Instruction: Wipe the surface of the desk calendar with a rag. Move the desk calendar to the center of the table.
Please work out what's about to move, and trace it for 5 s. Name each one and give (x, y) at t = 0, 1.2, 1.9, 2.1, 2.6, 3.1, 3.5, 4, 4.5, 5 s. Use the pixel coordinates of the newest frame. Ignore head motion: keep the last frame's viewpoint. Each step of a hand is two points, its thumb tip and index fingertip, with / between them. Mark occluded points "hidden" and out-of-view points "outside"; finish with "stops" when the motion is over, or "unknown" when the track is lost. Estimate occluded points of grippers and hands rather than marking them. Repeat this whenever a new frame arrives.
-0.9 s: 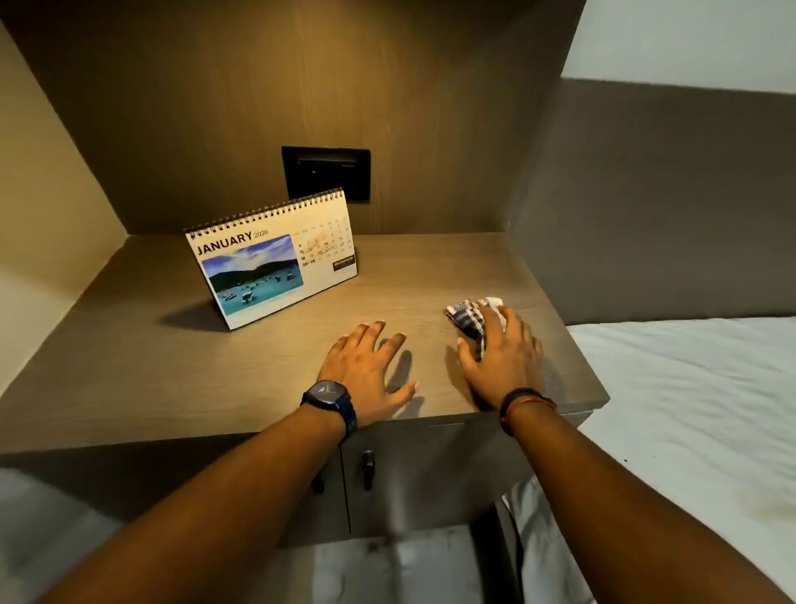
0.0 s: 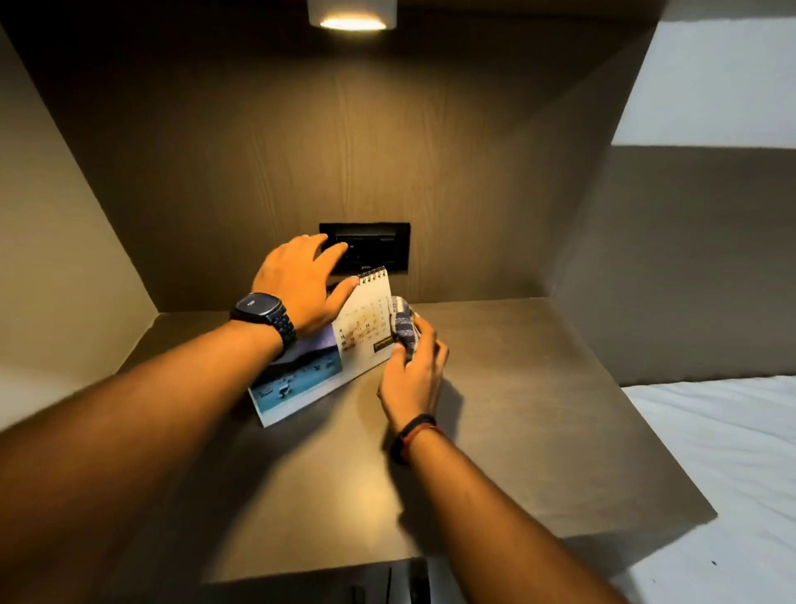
checkered cloth rag: (403, 324) (355, 328) (364, 339) (345, 338) (340, 349) (352, 345) (324, 357) (512, 367) (536, 398) (551, 417)
left hand: (353, 278)/(340, 243) (341, 287)/(340, 275) (344, 293)/(340, 275) (346, 298)/(339, 273) (362, 309)/(348, 267) (363, 315)/(350, 267) (361, 312)/(348, 264) (435, 355)/(423, 293) (498, 465)/(471, 399) (343, 353)/(262, 330)
right hand: (400, 349)/(413, 314) (343, 359)/(359, 323) (353, 368)/(376, 332) (335, 374)/(348, 332) (335, 382)/(341, 345) (352, 369)/(365, 333) (326, 387)/(318, 353) (516, 396)/(512, 354) (510, 421)/(525, 378) (420, 329)/(460, 300)

